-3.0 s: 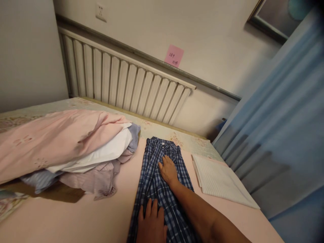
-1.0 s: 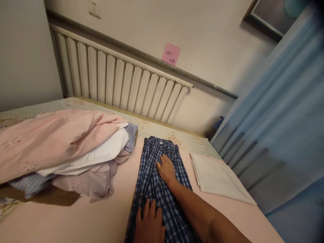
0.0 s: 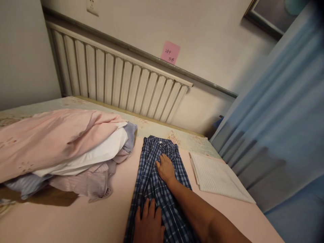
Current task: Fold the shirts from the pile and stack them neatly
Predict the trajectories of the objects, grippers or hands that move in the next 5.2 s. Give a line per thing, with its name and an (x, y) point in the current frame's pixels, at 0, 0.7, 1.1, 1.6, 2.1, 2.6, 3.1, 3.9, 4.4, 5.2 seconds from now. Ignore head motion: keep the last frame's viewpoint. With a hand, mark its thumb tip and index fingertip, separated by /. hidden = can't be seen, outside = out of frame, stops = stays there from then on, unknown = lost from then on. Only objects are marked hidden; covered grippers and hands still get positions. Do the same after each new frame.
blue plaid shirt: (161, 188) (161, 188) (161, 188) (161, 188) (161, 188) (161, 188) (161, 188) (161, 188) (161, 188) (158, 201)
left hand: (159, 226)/(161, 209) (160, 226)/(161, 209) (159, 227)/(161, 209) (161, 226)/(161, 209) (159, 228)/(160, 209) (158, 227)/(161, 209) (156, 224)/(160, 207) (161, 227)/(163, 209) (147, 229)/(147, 212) outside
right hand: (157, 161)/(160, 156) (157, 161)/(159, 156) (157, 161)/(159, 156) (157, 161)/(160, 156) (155, 160)/(161, 153) (156, 154)/(161, 149) (164, 225)/(161, 201) outside outside outside

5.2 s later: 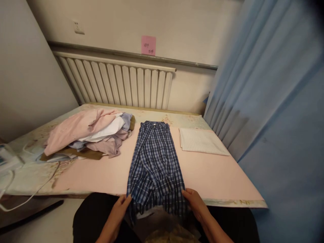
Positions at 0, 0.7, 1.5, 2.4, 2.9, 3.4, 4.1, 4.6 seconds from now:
blue plaid shirt: (155, 163) (156, 168) stops
left hand: (133, 193)/(132, 198) (130, 210)/(133, 202) (127, 224)/(126, 216) (128, 218)/(123, 228) (127, 205)/(121, 217) (124, 212)/(116, 220) (122, 219)/(122, 214) (120, 216)/(121, 216)
right hand: (180, 190)/(182, 196) (186, 207)/(181, 205) (186, 225)/(184, 224) (191, 215)/(192, 219) (187, 202)/(191, 210) (189, 209)/(195, 211) (191, 216)/(190, 211) (193, 210)/(199, 217)

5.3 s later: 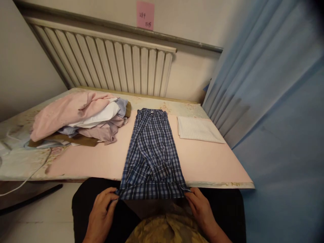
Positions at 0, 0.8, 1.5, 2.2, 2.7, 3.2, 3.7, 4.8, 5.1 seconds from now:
blue plaid shirt: (152, 155) (155, 159) (154, 145) (154, 143) stops
left hand: (117, 199)/(118, 198) (117, 205)/(118, 206) (133, 136)/(134, 139) (153, 147)/(154, 140) (150, 146)/(147, 139) (143, 147)/(140, 140) stops
right hand: (189, 197)/(183, 195) (206, 199)/(202, 198) (174, 134)/(173, 137) (157, 146)/(155, 140) (162, 145)/(163, 138) (167, 145)/(169, 139) (180, 137)/(178, 135) (173, 135)/(172, 133) (172, 135)/(172, 133)

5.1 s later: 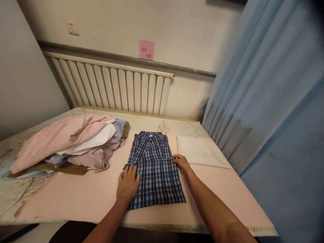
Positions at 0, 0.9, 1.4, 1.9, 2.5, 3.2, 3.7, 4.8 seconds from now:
left hand: (138, 175)/(136, 166) (138, 175)/(136, 166) (138, 175)/(136, 166) (139, 175)/(136, 166) (138, 175)/(136, 166) (138, 175)/(136, 166) (155, 183)/(155, 174) (146, 187)/(146, 176)
right hand: (172, 159)/(172, 157) (173, 158)/(173, 159) (174, 158)/(174, 160) (151, 181)/(151, 170) (166, 170)/(169, 162) (159, 187)/(160, 175) stops

